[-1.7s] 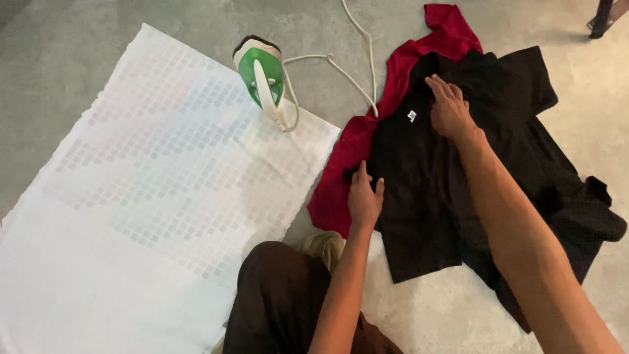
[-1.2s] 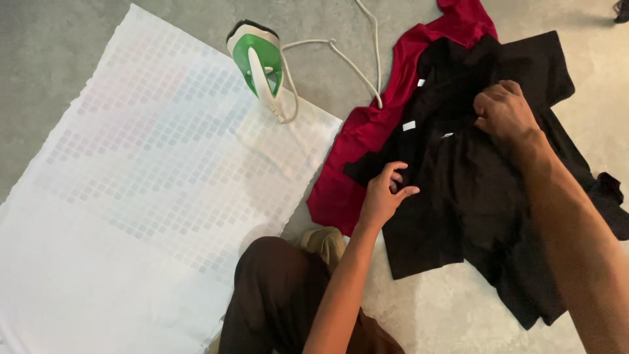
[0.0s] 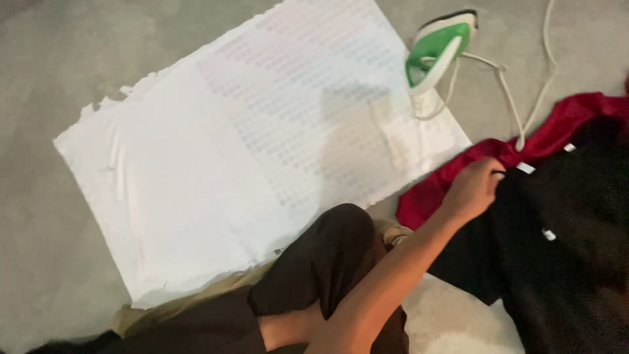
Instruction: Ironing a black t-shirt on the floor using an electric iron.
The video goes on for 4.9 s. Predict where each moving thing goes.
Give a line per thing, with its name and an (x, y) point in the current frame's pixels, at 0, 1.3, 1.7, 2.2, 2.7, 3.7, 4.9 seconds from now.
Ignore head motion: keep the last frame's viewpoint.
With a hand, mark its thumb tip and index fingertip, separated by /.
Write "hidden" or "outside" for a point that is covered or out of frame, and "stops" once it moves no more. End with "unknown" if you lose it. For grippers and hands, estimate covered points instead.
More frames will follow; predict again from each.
black t-shirt: (570, 280) (166, 175) (184, 172) (184, 181) (194, 198) (234, 177) (249, 176)
left hand: (501, 178)/(502, 173) (134, 225)/(94, 209) (133, 238)/(133, 244) (192, 221)/(166, 198) (192, 314)/(197, 306) (137, 226)/(115, 222) (109, 179)/(86, 166)
right hand: (582, 287)/(590, 266) (267, 157)/(252, 141) (319, 199)/(323, 185) (315, 187)/(339, 173) (351, 142)/(346, 130) (377, 103)/(387, 85) (343, 90)/(350, 67)

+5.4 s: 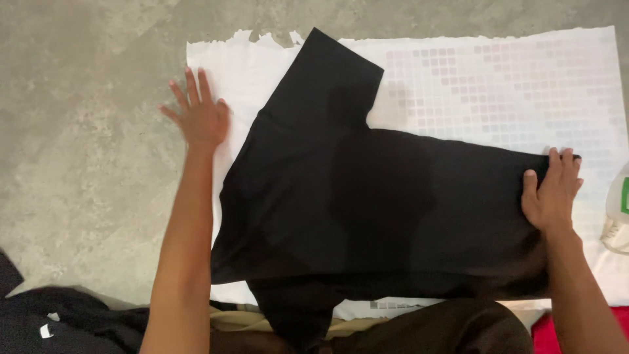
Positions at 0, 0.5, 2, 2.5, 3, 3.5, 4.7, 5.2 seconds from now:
black t-shirt: (369, 202) (379, 204) (386, 209) (387, 214) (380, 207) stops
green and white electric iron: (620, 201) (620, 201) (620, 201) (620, 201) (620, 201) outside (611, 162) (448, 159)
left hand: (225, 103)/(203, 72) (278, 96)/(270, 84) (241, 245)/(228, 244) (259, 247)/(245, 218) (333, 217)/(337, 197) (329, 218)/(330, 198) (332, 217)/(333, 197) (327, 214)/(332, 197)
right hand: (532, 176)/(558, 154) (550, 165)/(576, 157) (571, 270)/(570, 272) (580, 282)/(596, 284) outside outside (622, 184)/outside (419, 160)/(444, 154)

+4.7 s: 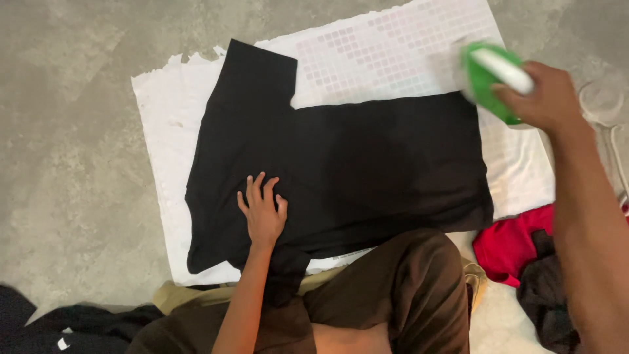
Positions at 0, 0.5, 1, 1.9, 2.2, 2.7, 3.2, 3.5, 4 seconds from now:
green and white electric iron: (497, 82) (362, 123) (323, 136) (443, 134) (419, 131) (329, 136) (445, 127) (461, 130) (316, 149)
left hand: (279, 199)/(275, 180) (273, 197)/(273, 180) (272, 199)/(252, 178) (281, 201)/(257, 179) (278, 200)/(253, 177) (271, 202)/(247, 181) (286, 205)/(260, 181) (286, 203)/(262, 180) (273, 204)/(244, 184)
right hand: (497, 94)/(512, 75) (334, 125)/(359, 116) (297, 143)/(324, 129) (417, 135)/(448, 128) (391, 135)/(421, 127) (302, 146)/(333, 131) (420, 128)/(449, 121) (438, 128)/(464, 124) (294, 160)/(324, 144)

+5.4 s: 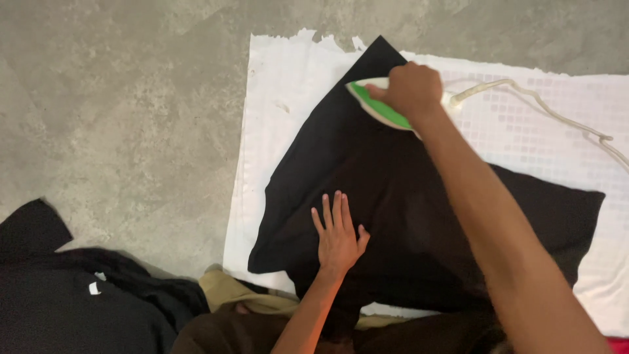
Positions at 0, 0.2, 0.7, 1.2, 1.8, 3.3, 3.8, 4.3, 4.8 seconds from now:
green and white electric iron: (395, 102) (411, 72) (399, 79) (359, 101) (377, 111) (389, 99) (375, 89) (415, 172) (369, 161)
left hand: (360, 227)/(343, 196) (361, 226)/(342, 194) (360, 224)/(341, 192) (354, 222)/(339, 191) (357, 224)/(341, 193) (367, 222)/(349, 191) (364, 221)/(347, 189) (344, 218)/(333, 191) (314, 217)/(286, 161)
right hand: (366, 87)/(407, 91) (385, 53)/(426, 62) (369, 72)/(409, 65) (328, 106)/(360, 92) (348, 121)/(378, 109) (362, 98)/(397, 89) (347, 91)/(382, 81) (383, 158)/(419, 156) (342, 154)/(370, 148)

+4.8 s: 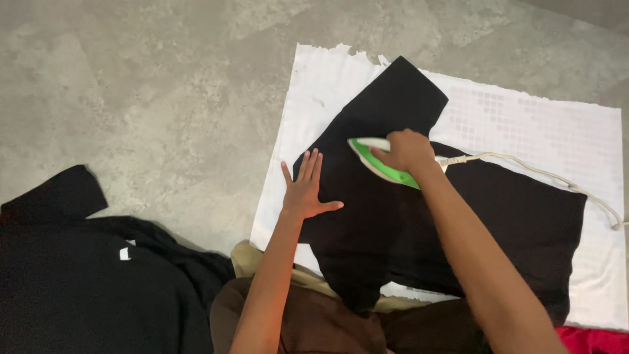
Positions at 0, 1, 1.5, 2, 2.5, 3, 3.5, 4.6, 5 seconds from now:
green and white electric iron: (393, 160) (369, 164) (395, 170) (495, 208) (409, 185) (558, 234) (418, 186) (457, 190) (487, 220)
left hand: (342, 206)/(320, 155) (342, 198)/(309, 148) (352, 208)/(316, 150) (344, 205)/(318, 153) (349, 209)/(322, 157) (352, 209)/(329, 156) (353, 206)/(327, 156) (347, 211)/(327, 160) (340, 213)/(319, 162)
right hand: (372, 152)/(393, 151) (347, 166)/(368, 156) (372, 173)/(393, 165) (469, 206)/(497, 208) (386, 188)/(409, 185) (534, 228)/(563, 236) (391, 187)/(411, 185) (432, 195)/(452, 187) (482, 222)/(488, 214)

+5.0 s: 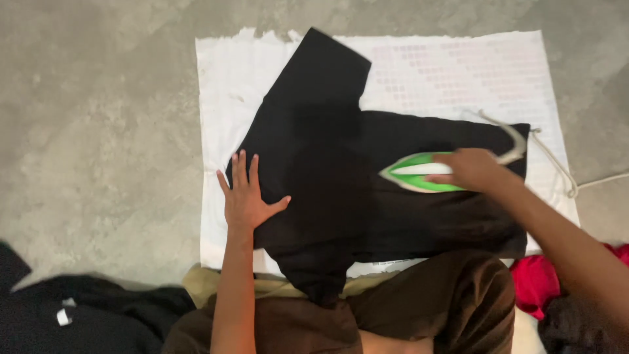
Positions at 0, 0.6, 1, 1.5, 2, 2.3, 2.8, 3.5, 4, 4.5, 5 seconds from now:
green and white electric iron: (435, 172) (328, 168) (324, 153) (463, 168) (389, 172) (374, 171) (497, 169) (495, 147) (414, 151) (329, 147) (356, 165)
left hand: (291, 204)/(255, 157) (286, 194)/(245, 156) (286, 194)/(243, 156) (270, 179)/(260, 157) (270, 176)/(265, 155) (274, 179)/(268, 154) (274, 177)/(268, 154) (274, 177)/(266, 154) (270, 181)/(264, 154) (257, 182)/(248, 156) (265, 183)/(253, 155)
right hand: (431, 176)/(437, 166) (310, 167)/(332, 154) (305, 150)/(330, 145) (456, 171)/(470, 158) (372, 179)/(393, 172) (357, 182)/(380, 172) (486, 175)/(504, 169) (481, 138)/(504, 141) (396, 154)/(418, 150) (306, 143)/(338, 143) (336, 174)/(359, 163)

